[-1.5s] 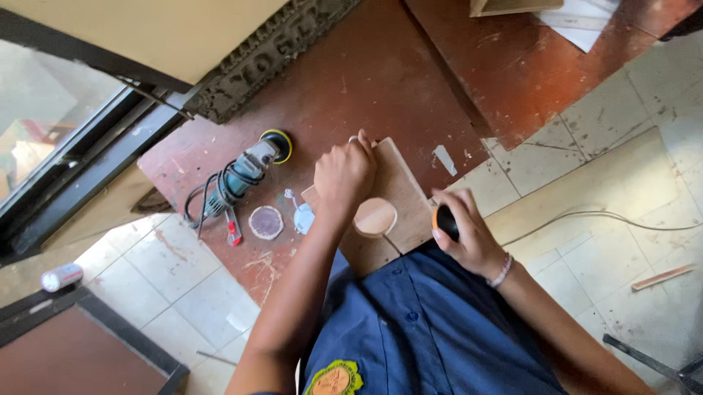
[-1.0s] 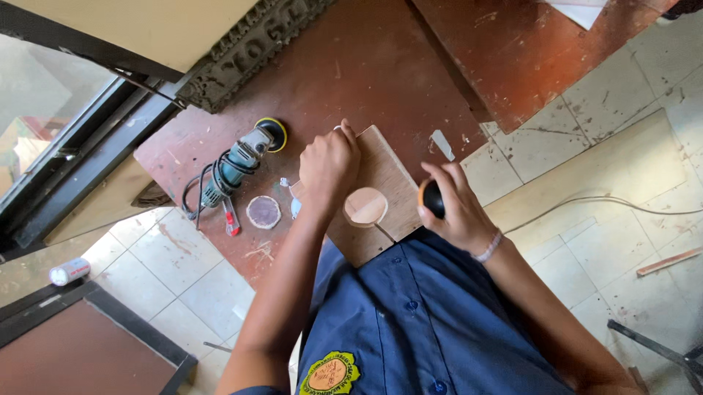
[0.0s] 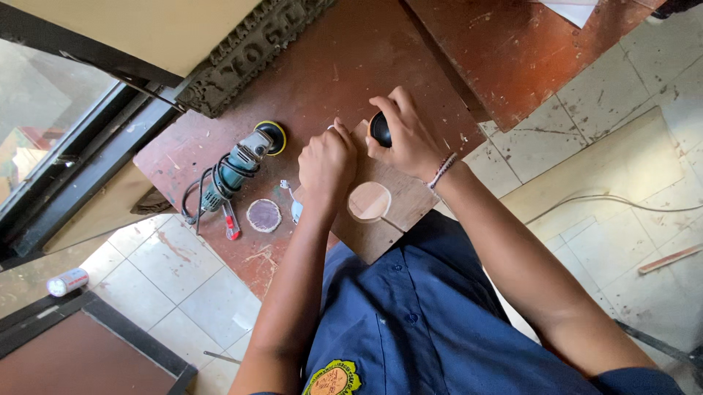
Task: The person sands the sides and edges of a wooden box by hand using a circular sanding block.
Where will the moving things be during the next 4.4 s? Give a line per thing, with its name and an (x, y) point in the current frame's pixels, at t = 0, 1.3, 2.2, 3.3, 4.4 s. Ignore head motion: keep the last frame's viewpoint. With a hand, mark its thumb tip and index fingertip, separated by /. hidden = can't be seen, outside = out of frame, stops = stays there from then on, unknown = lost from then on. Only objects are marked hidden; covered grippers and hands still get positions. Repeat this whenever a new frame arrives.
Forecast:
black and orange round sanding block: (380, 129) (479, 150) (472, 171) (423, 191) (407, 172)
left hand: (342, 125)/(342, 153) (370, 136)/(349, 81) (342, 112)/(318, 88) (378, 162)/(340, 132) (332, 130)/(328, 145)
right hand: (370, 146)/(374, 106) (474, 131)/(480, 125) (486, 149)/(458, 146) (405, 200)/(413, 168) (392, 176)/(396, 150)

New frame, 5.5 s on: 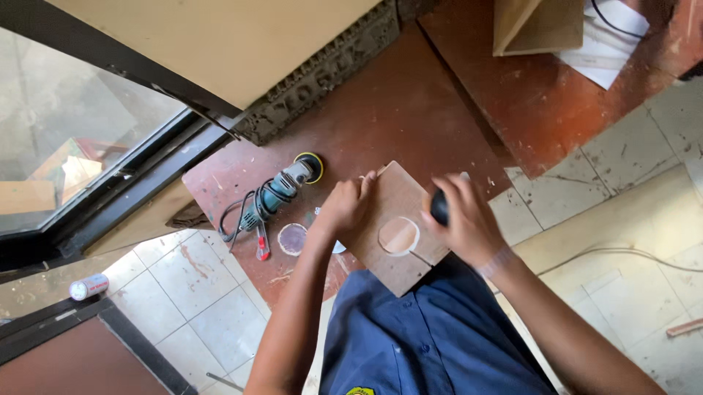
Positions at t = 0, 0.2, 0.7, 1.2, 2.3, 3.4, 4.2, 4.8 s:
black and orange round sanding block: (438, 207) (448, 215) (458, 228) (432, 203) (463, 233) (448, 218) (457, 228) (468, 237)
left hand: (375, 171)/(367, 198) (383, 173)/(374, 200) (376, 168)/(367, 197) (373, 173)/(366, 197) (381, 175)/(373, 181) (386, 177)/(378, 191) stops
right hand: (422, 213)/(432, 179) (432, 223)/(447, 190) (439, 233)/(452, 198) (415, 211)/(428, 175) (447, 239)/(456, 206) (432, 227)/(444, 191) (440, 236)/(454, 204) (451, 244)/(462, 208)

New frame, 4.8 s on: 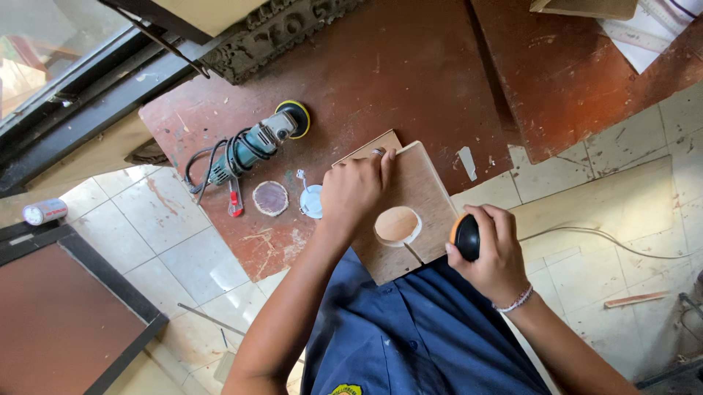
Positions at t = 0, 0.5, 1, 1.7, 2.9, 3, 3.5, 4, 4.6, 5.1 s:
wooden box with round hole: (393, 212) (391, 208) (395, 207) (391, 204) (397, 209) (394, 208) (400, 208) (397, 208) (400, 210) (405, 201)
black and orange round sanding block: (466, 236) (432, 175) (418, 145) (403, 143) (419, 132) (420, 134) (433, 142) (434, 183) (448, 196) (510, 244)
right hand: (445, 241)/(464, 203) (414, 184)/(436, 144) (402, 156)/(425, 120) (387, 155)/(413, 116) (403, 135)/(418, 110) (412, 137)/(414, 125) (422, 146)/(413, 132) (415, 192)/(434, 152) (428, 196)/(443, 156) (491, 246)/(514, 212)

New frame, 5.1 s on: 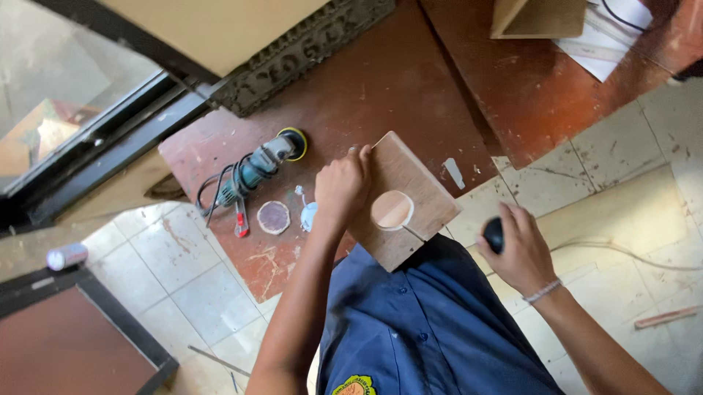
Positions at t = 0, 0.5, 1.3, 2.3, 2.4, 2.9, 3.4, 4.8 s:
wooden box with round hole: (392, 201) (387, 199) (387, 199) (396, 199) (396, 193) (398, 198) (404, 186) (391, 196)
black and orange round sanding block: (494, 234) (487, 245) (476, 225) (417, 144) (449, 177) (406, 127) (488, 230) (484, 215)
left hand: (369, 151)/(360, 164) (488, 316)/(476, 293) (484, 275)/(482, 266) (374, 145)/(358, 170) (372, 145)/(357, 170) (383, 142)/(365, 166) (378, 134)/(362, 160) (366, 141)/(349, 162)
right hand: (477, 237)/(494, 203) (479, 240)/(495, 230) (467, 215)/(473, 212) (424, 131)/(409, 116) (452, 163)/(432, 151) (414, 103)/(398, 107) (482, 221)/(478, 227) (471, 200)/(472, 199)

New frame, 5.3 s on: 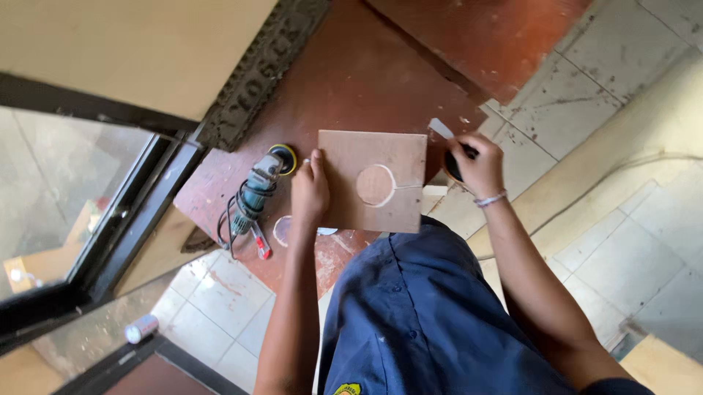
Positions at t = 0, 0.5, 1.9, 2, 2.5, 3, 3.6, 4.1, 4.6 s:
wooden box with round hole: (371, 181) (377, 195) (376, 155) (379, 155) (375, 162) (375, 167) (379, 199) (382, 197) (382, 191)
black and orange round sanding block: (457, 163) (465, 196) (453, 246) (453, 245) (453, 242) (442, 237) (442, 224) (422, 254) (418, 249)
left hand: (316, 152)/(322, 171) (332, 189)/(295, 161) (341, 203)/(344, 197) (350, 210)/(348, 201) (366, 229)/(325, 191) (332, 164)/(318, 145) (337, 200)/(326, 192) (418, 140)/(398, 158) (414, 135)/(387, 149)
right hand: (450, 145)/(450, 143) (451, 178)/(451, 171) (442, 226)/(438, 226) (442, 225)/(437, 225) (447, 217)/(436, 221) (454, 220)/(427, 214) (460, 201)/(437, 194) (434, 235)/(433, 216) (427, 233)/(432, 208)

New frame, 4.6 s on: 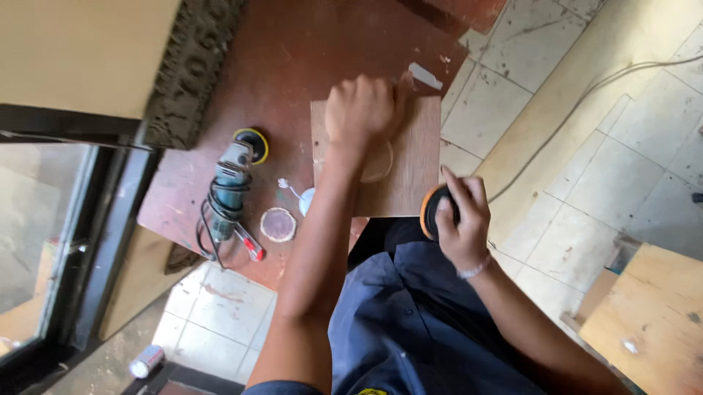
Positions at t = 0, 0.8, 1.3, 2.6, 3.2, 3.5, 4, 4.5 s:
black and orange round sanding block: (437, 212) (435, 199) (444, 205) (441, 191) (435, 173) (433, 177) (437, 196) (434, 195)
left hand: (402, 80)/(372, 106) (386, 88)/(371, 110) (391, 81)/(368, 105) (388, 84)/(372, 111) (382, 103)/(374, 106) (387, 92)/(367, 109) (377, 94)/(371, 80) (387, 104)/(371, 109)
right hand: (443, 191)/(443, 161) (442, 171)/(440, 154) (452, 177)/(441, 158) (450, 164)/(441, 142) (442, 156)/(439, 126) (443, 150)/(438, 125) (445, 153)/(436, 136) (436, 169)/(435, 134)

